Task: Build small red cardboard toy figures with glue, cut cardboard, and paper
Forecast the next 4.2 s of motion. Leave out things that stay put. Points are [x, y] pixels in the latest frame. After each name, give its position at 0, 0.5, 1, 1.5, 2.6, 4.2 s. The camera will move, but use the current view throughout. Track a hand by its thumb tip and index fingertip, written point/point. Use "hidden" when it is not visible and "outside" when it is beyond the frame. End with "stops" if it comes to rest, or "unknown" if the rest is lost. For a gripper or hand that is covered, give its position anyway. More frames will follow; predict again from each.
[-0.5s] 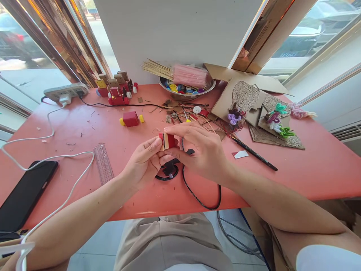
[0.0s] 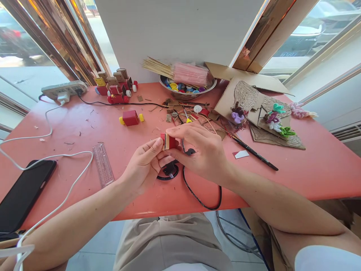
small red cardboard box with tan strip: [169, 142] [170, 142] [170, 142] [171, 145] [170, 150] [140, 119]
left hand: [172, 133]/[170, 140] [171, 135]/[170, 138] [171, 137]/[173, 142] [171, 142]/[173, 145] [173, 151]/[178, 147] [149, 128]/[142, 115]
right hand: [166, 146]/[161, 141] [166, 146]/[162, 143] [167, 145]/[163, 143] [166, 147]/[166, 144] [165, 153]/[166, 151] unknown

